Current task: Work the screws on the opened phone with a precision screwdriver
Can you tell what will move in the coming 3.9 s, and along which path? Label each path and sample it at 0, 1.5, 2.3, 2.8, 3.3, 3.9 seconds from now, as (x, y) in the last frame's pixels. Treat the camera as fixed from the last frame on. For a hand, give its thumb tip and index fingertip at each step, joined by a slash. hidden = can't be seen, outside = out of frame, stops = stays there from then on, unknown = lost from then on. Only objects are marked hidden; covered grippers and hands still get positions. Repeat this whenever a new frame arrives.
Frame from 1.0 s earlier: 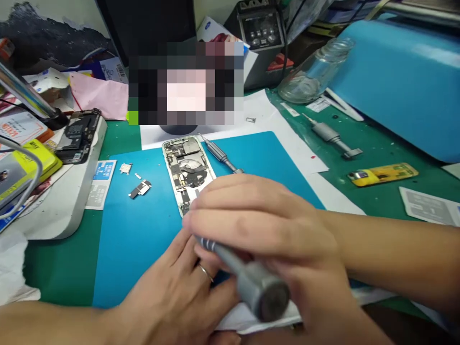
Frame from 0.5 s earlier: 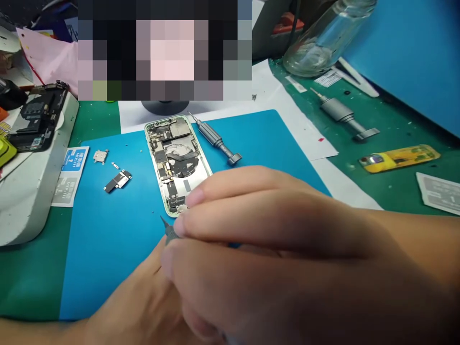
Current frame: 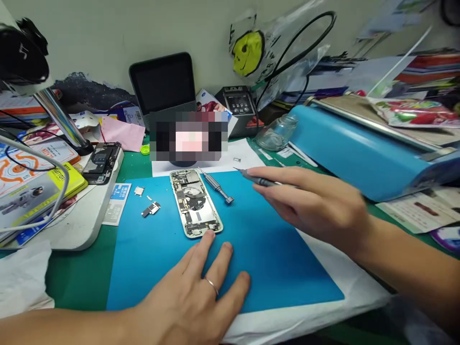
silver-gray precision screwdriver: (259, 179) (235, 203) (235, 203) (235, 203) (235, 203) hidden
dark gray precision screwdriver: (216, 187) hidden (240, 159) (253, 176) (238, 191) (223, 206)
left hand: outside/(250, 281) outside/(249, 276) outside/(247, 276) outside/(246, 275) (232, 299)/(247, 269) (241, 341)/(246, 273)

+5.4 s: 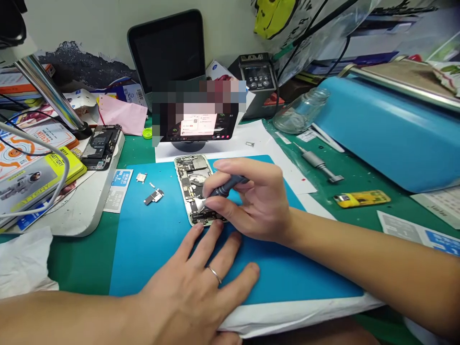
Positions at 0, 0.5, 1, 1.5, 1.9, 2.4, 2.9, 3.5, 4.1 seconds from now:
dark gray precision screwdriver: (225, 187) (224, 190) (223, 192) (226, 191) (226, 194) (225, 193) stops
right hand: (207, 202)/(212, 172) (207, 199)/(206, 179) (205, 204)/(204, 179) (206, 203)/(205, 182) (209, 201)/(201, 186) (209, 199)/(201, 193) (207, 203)/(197, 194) (212, 199)/(198, 187) (213, 203)/(202, 185)

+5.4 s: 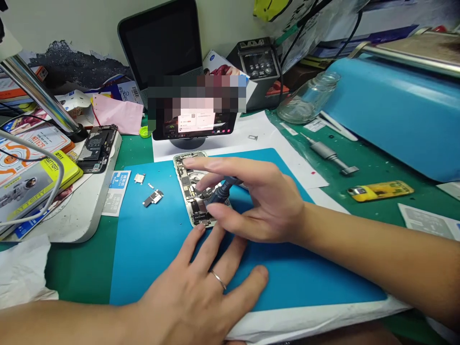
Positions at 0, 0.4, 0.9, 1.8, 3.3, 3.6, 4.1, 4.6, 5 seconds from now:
dark gray precision screwdriver: (221, 193) (225, 182) (215, 188) (217, 182) (213, 195) (213, 197) (213, 201) (209, 203) (208, 204)
left hand: (254, 343)/(265, 267) (253, 342)/(265, 268) outside/(265, 266) outside/(268, 270) (259, 341)/(267, 268) (258, 342)/(266, 269) (256, 337)/(265, 267) stops
right hand: (219, 202)/(202, 169) (218, 192)/(208, 152) (205, 201)/(206, 170) (205, 193)/(210, 170) (206, 202)/(198, 183) (206, 203)/(194, 183) (207, 207)/(191, 202) (204, 208)/(186, 202) (203, 215)/(190, 195)

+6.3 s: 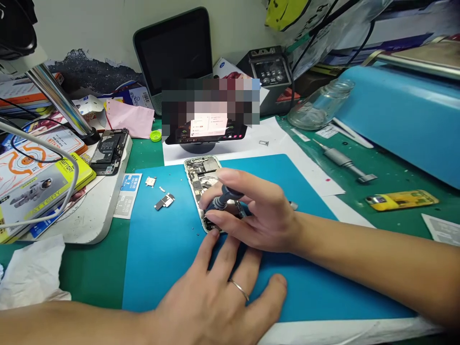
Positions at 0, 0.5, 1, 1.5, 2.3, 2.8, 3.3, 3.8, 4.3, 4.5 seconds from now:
dark gray precision screwdriver: (222, 200) (218, 199) (217, 200) (219, 197) (217, 201) (218, 196) (218, 193) (225, 191) (229, 193) (217, 206)
left hand: outside/(278, 273) outside/(278, 275) outside/(277, 275) outside/(276, 271) (268, 292)/(275, 267) (269, 296)/(277, 270) (265, 290)/(275, 266) (263, 292)/(278, 269) (262, 309)/(281, 272) (273, 339)/(281, 276)
right hand: (210, 217)/(221, 176) (220, 210)/(221, 179) (211, 215)/(210, 182) (214, 209)/(204, 178) (212, 212)/(203, 182) (212, 207)/(202, 178) (214, 210)/(208, 171) (224, 202)/(221, 160) (223, 208)/(222, 164) (217, 221)/(203, 185)

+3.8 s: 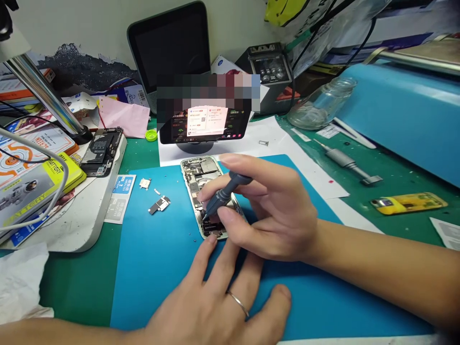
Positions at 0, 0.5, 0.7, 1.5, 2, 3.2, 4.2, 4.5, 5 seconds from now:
left hand: (265, 305)/(280, 279) (264, 324)/(284, 282) outside/(283, 287) outside/(285, 291) outside/(282, 290) outside/(282, 288) outside/(280, 286) outside/(281, 288) outside/(281, 288)
right hand: (222, 207)/(218, 161) (220, 214)/(219, 166) (215, 228)/(198, 190) (233, 198)/(245, 152) (240, 197)/(269, 167) (214, 191)/(228, 163) (215, 222)/(224, 192) (216, 217)/(228, 187) (215, 216)/(230, 185)

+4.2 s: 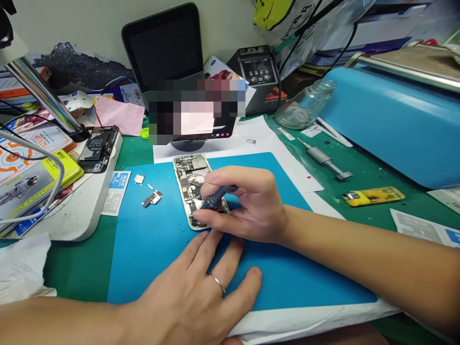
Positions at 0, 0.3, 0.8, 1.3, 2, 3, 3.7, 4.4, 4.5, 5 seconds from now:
silver-gray precision screwdriver: (221, 180) (221, 180) (221, 180) (221, 180) (221, 180) (243, 199) hidden hidden hidden hidden
dark gray precision screwdriver: (215, 198) (216, 195) (222, 191) hidden (248, 144) (235, 193) (235, 193) (235, 193) (235, 193) hidden
right hand: (198, 212)/(202, 186) (198, 208)/(205, 181) (198, 207)/(206, 180) (210, 196)/(236, 205) (231, 125)/(255, 136) (238, 191)/(246, 191) (284, 178)/(296, 193) (247, 189)/(245, 166) (248, 189)/(247, 167) (199, 208)/(209, 185)

